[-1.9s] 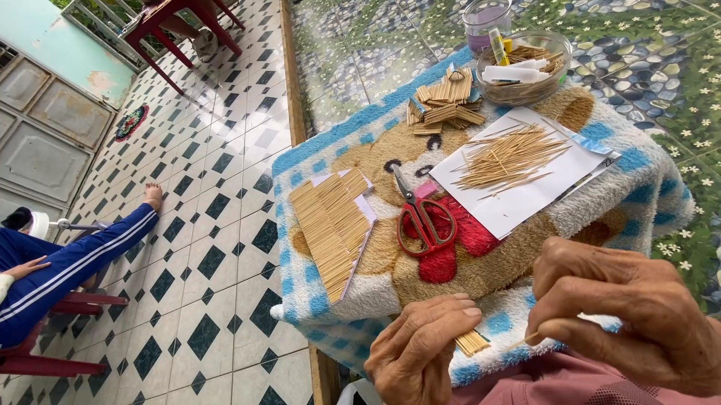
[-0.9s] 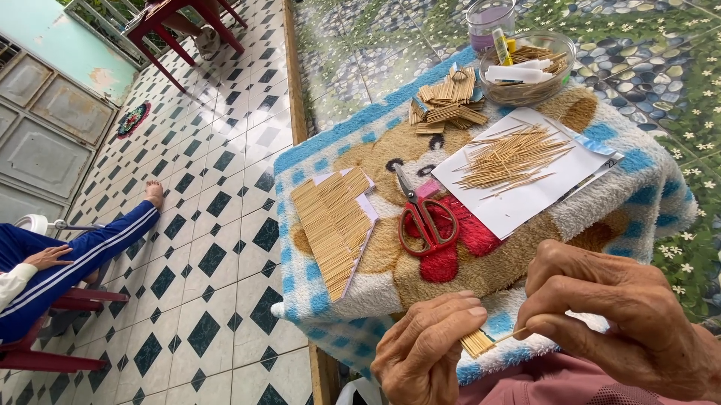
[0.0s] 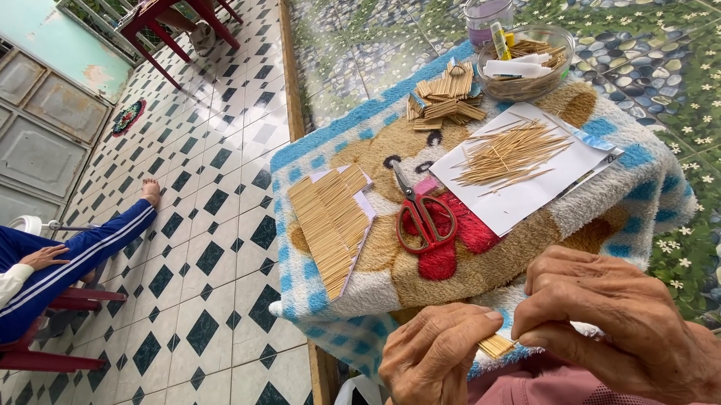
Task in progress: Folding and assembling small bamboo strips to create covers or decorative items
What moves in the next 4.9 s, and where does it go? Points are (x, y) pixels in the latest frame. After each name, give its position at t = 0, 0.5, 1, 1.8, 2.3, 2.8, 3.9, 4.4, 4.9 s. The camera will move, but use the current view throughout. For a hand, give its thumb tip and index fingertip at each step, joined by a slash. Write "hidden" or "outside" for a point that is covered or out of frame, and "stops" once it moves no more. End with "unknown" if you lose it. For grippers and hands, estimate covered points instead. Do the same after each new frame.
left hand: (488, 327)/(499, 318) (483, 320)/(496, 316) (480, 323)/(499, 317) (481, 334)/(495, 323) (467, 330)/(477, 316) (468, 329)/(475, 313) (479, 327)/(489, 321) (487, 343)/(485, 321) (473, 338)/(484, 321)
right hand: (524, 337)/(521, 334) (527, 329)/(527, 327) (531, 335)/(524, 329) (527, 338)/(541, 349) (520, 338)/(509, 332) (514, 338)/(511, 337) (529, 350)/(524, 340) (527, 355)/(530, 359) (521, 347)/(520, 339)

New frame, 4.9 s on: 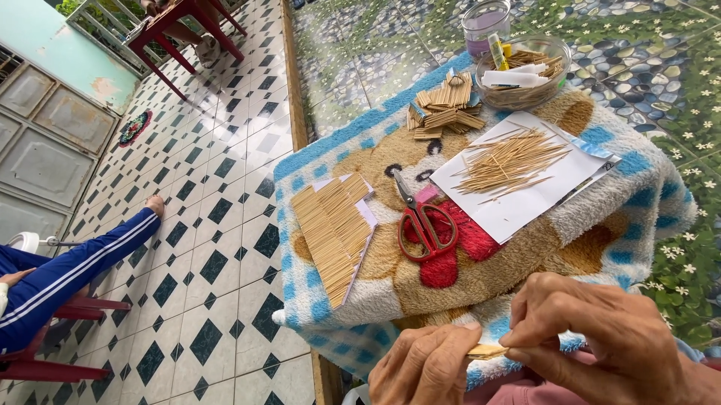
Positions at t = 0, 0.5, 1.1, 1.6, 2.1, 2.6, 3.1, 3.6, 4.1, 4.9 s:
small bamboo strip panel: (486, 351) (477, 350) (485, 359) (477, 340) (480, 348) (488, 353) (489, 358) (482, 344) (477, 332) (506, 368)
left hand: (465, 342)/(476, 324) (472, 327)/(474, 312) (471, 341)/(469, 323) (459, 329)/(472, 322) (468, 335)/(480, 326) (474, 332)/(477, 322) (476, 340)/(472, 322) (462, 331)/(469, 320) (483, 333)/(482, 325) (495, 360)/(491, 333)
right hand: (512, 349)/(512, 342) (515, 346)/(513, 342) (511, 359)/(517, 359) (509, 337)/(504, 330) (518, 342)/(500, 336) (519, 339)/(515, 338) (523, 349)/(513, 353) (514, 339)/(511, 337) (531, 367)/(506, 315) (530, 363)/(530, 364)

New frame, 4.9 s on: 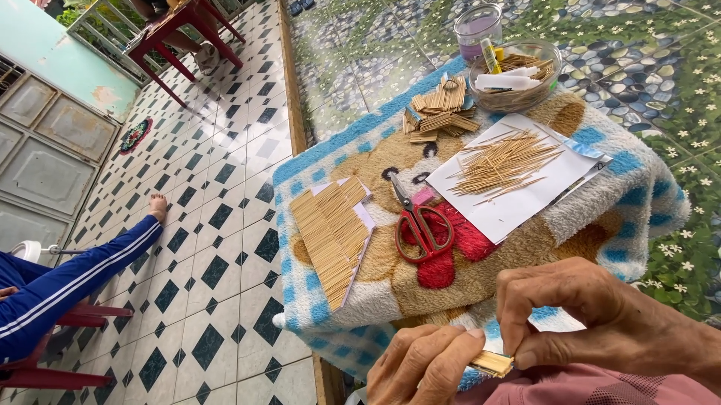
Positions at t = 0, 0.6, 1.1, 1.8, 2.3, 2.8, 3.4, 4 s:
small bamboo strip panel: (492, 363) (480, 349) (487, 366) (485, 360) (484, 362) (485, 363) (484, 368) (480, 364)
left hand: (481, 356)/(479, 330) (473, 333)/(472, 324) (474, 356)/(475, 332) (474, 351)/(472, 330) (470, 349)/(473, 335) (497, 363)/(479, 336) (473, 344)/(482, 346) (480, 361)/(482, 343)
right hand: (514, 358)/(516, 360) (514, 388)/(500, 335) (509, 357)/(512, 360) (504, 372)/(504, 351) (510, 351)/(511, 352) (519, 351)/(503, 347) (532, 359)/(502, 352) (516, 352)/(500, 352)

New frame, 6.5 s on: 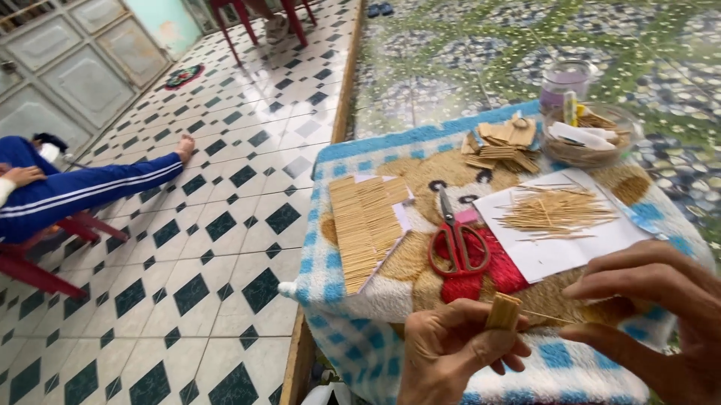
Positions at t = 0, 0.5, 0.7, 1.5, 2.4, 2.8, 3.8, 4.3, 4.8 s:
small bamboo strip panel: (501, 318) (530, 341) (537, 346) (533, 343) (536, 336) (535, 354) (549, 362) (545, 374) (541, 353)
thin bamboo stick: (546, 317) (560, 335) (569, 338) (584, 330) (559, 337) (551, 365) (587, 358) (581, 356) (576, 354)
left hand: (516, 335)/(522, 319) (537, 354)/(557, 343) (539, 361)/(566, 352) (538, 351)/(569, 343) (548, 349)/(556, 334) (530, 346)/(553, 334) (565, 362)/(566, 357) (568, 386)/(561, 378) (556, 359)/(559, 351)
right hand: (568, 339)/(575, 284) (577, 365)/(572, 334) (588, 360)/(583, 333) (589, 346)/(580, 321) (578, 348)/(570, 329) (581, 377)/(570, 356) (630, 372)/(595, 358) (648, 380)/(598, 375) (605, 360)/(596, 354)

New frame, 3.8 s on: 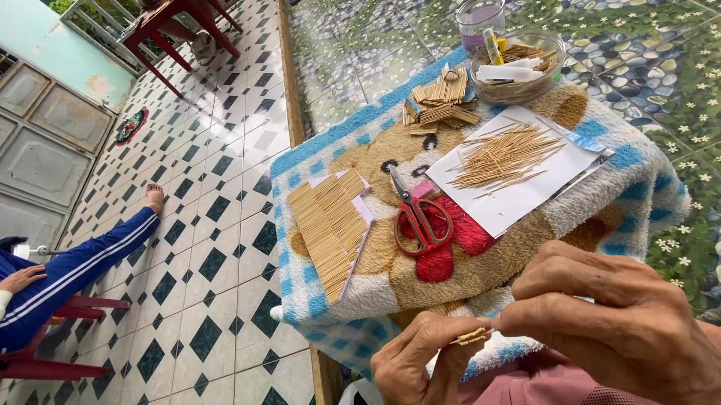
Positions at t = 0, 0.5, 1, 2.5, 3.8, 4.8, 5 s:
small bamboo strip panel: (471, 336) (477, 346) (466, 327) (462, 314) (446, 299) (452, 295) (456, 317)
thin bamboo stick: (491, 330) (490, 327) (488, 325) (483, 314) hidden hidden hidden
left hand: (485, 332)/(487, 326) (499, 351)/(492, 345) (480, 330)/(483, 320) (474, 319)/(475, 305) (441, 310)/(442, 301) (445, 305)/(447, 295) (449, 314)/(458, 307)
right hand: (526, 335)/(502, 325) (539, 342)/(508, 342) (513, 324)/(507, 318) (506, 313)/(496, 302) (476, 307)/(470, 299) (478, 302)/(475, 299) (486, 318)/(477, 311)

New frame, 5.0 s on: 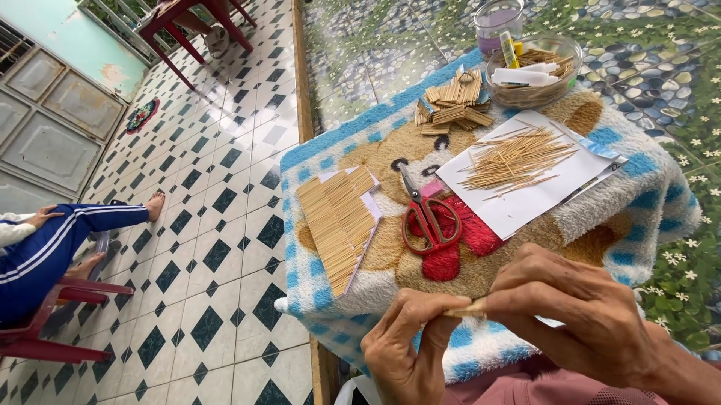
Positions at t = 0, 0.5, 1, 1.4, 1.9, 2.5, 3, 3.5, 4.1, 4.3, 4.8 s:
small bamboo strip panel: (464, 311) (477, 339) (476, 335) (486, 342) (489, 334) (486, 320) (485, 317) (485, 309) (449, 298) (419, 285) (389, 276)
thin bamboo stick: hidden hidden hidden (482, 343) (496, 331) (500, 319) (503, 314) (489, 317) (473, 320) (467, 314) hidden
left hand: (458, 307)/(466, 301) (459, 327)/(481, 315) (481, 331)/(488, 320) (471, 343)/(485, 317) (472, 333)/(483, 312) (478, 318)/(482, 308) (469, 315)/(475, 307) (478, 310)/(478, 303) (457, 308)/(455, 295) (429, 296)/(430, 285) (400, 286)/(403, 280)
right hand: (494, 313)/(485, 306) (519, 335)/(498, 324) (513, 348)/(501, 325) (514, 346)/(515, 326) (509, 347)/(519, 329) (508, 326)/(515, 314) (499, 319)/(504, 304) (486, 310)/(503, 304) (482, 316)/(490, 313) (484, 311)/(497, 308) (521, 233)/(523, 228)

